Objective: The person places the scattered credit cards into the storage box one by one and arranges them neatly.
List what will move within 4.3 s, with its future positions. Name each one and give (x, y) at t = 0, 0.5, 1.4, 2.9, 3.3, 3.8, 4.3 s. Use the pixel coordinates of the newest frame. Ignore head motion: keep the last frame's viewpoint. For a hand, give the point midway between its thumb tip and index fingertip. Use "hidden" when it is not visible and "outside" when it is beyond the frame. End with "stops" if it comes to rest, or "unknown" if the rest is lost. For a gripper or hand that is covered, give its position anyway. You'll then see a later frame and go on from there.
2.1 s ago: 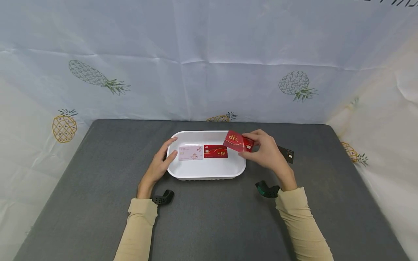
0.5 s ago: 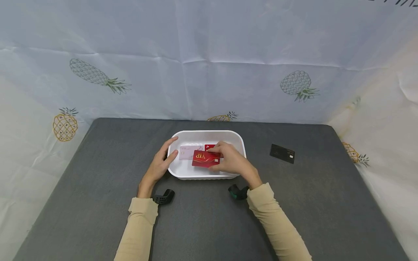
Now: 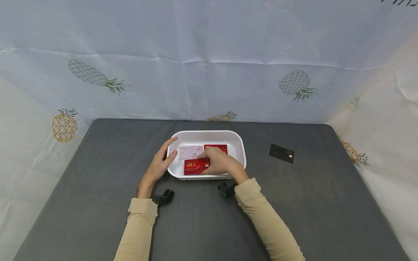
right hand: (198, 168) (193, 170) (187, 167) (223, 144) (238, 143) (260, 146) (272, 150)

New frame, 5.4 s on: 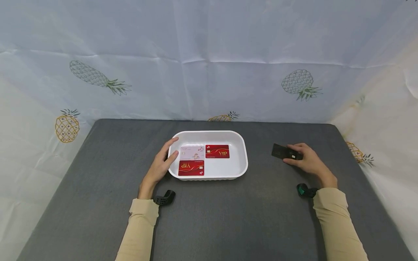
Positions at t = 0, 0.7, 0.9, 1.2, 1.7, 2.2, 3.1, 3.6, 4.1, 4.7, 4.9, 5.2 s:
black credit card: (287, 152) (287, 153) (287, 153) (286, 152) (285, 154) (281, 152) (264, 148) (249, 150) (237, 153) (218, 159) (214, 161) (213, 164)
right hand: (288, 154) (287, 155) (287, 155) (287, 154) (287, 156) (283, 154) (265, 151) (250, 152) (238, 155) (218, 160) (214, 163) (212, 166)

